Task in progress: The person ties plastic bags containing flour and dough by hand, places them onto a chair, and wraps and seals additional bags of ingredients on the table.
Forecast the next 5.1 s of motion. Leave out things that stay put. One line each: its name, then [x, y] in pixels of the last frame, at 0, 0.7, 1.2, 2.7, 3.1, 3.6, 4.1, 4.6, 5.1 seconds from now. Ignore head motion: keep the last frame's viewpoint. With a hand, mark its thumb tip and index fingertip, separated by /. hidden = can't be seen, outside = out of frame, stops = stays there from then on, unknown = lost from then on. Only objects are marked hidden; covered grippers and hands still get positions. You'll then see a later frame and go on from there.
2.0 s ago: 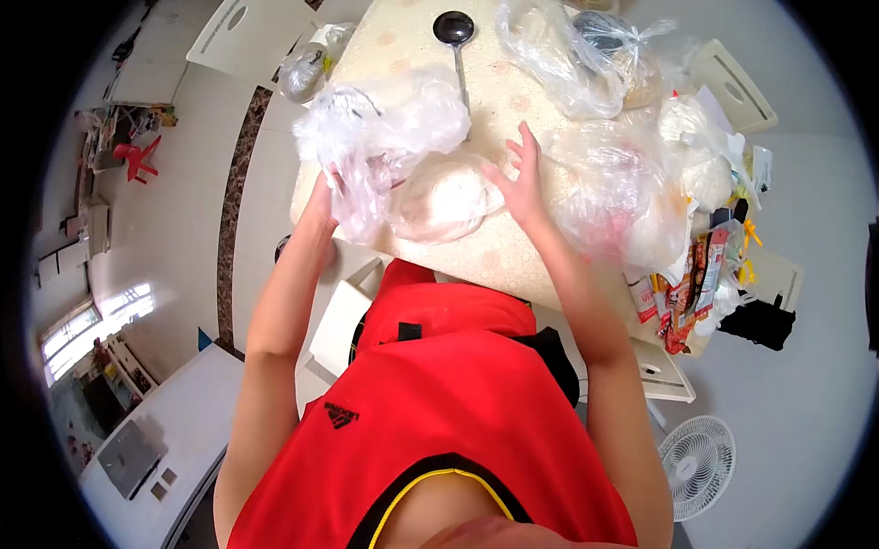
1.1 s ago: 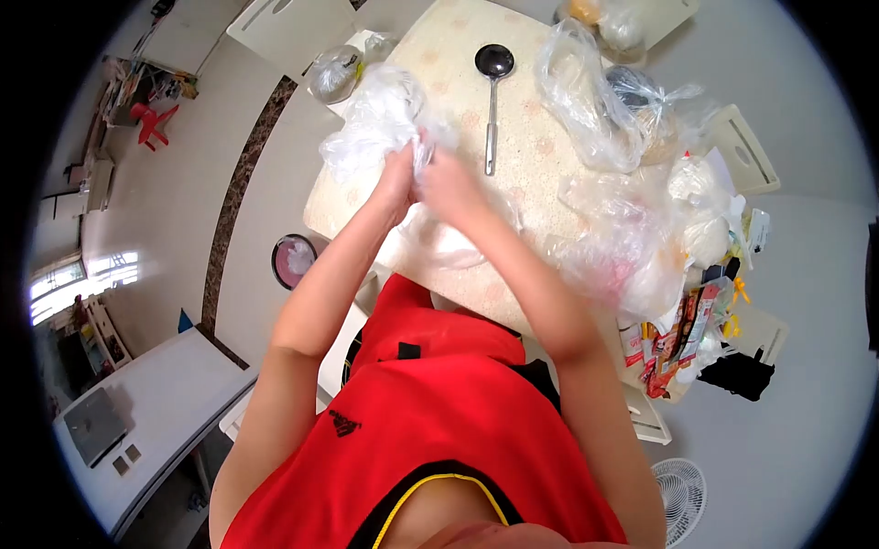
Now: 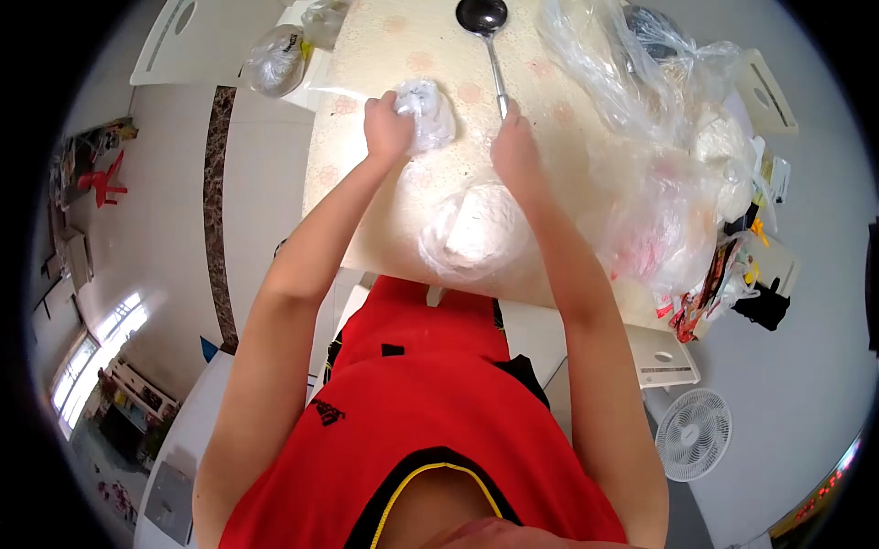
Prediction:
empty thin white plastic bag: [424, 114] [561, 132] stops
black ladle with metal handle: [493, 62] [528, 76] [528, 76] hidden hidden hidden hidden hidden hidden
open clear bag of flour: [474, 229] [491, 230] [495, 229] [488, 233] stops
left hand: [404, 115]/[399, 96] [483, 237]/[503, 206] [480, 252]/[492, 210] [483, 237]/[483, 231] [486, 245]/[482, 227] [479, 242]/[484, 227] [494, 264]/[495, 248] [485, 252]/[490, 247] [481, 247]/[485, 235]
right hand: [500, 132]/[511, 108] [529, 199]/[565, 174] [542, 226]/[540, 239] [542, 259]/[533, 259] [540, 258]/[536, 265] [537, 261]/[535, 268] stops

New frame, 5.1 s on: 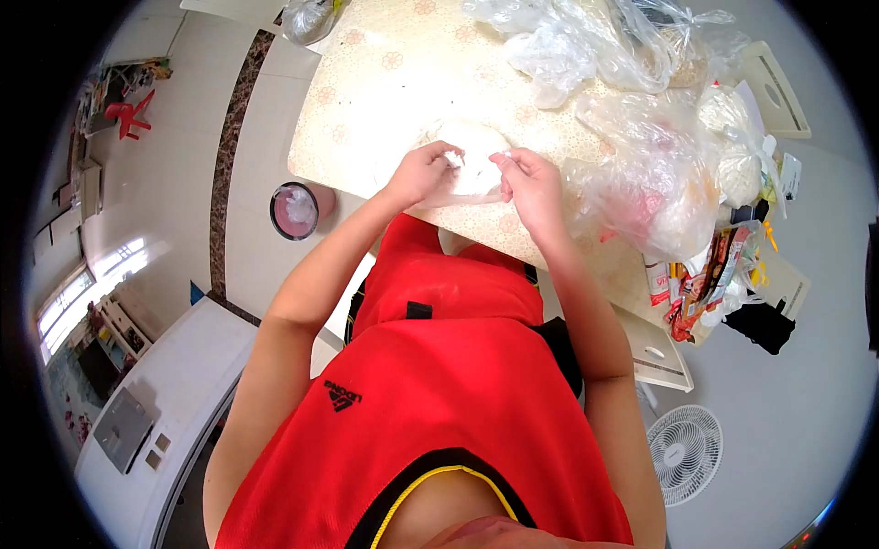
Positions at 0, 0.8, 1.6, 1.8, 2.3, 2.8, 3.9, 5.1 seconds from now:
left hand: [452, 161]/[460, 153] [445, 168]/[457, 154] [459, 166]/[462, 155] [488, 161]/[490, 156] [464, 169]/[472, 157] [468, 159]/[469, 158] [498, 165]/[494, 163] [471, 147]/[476, 150]

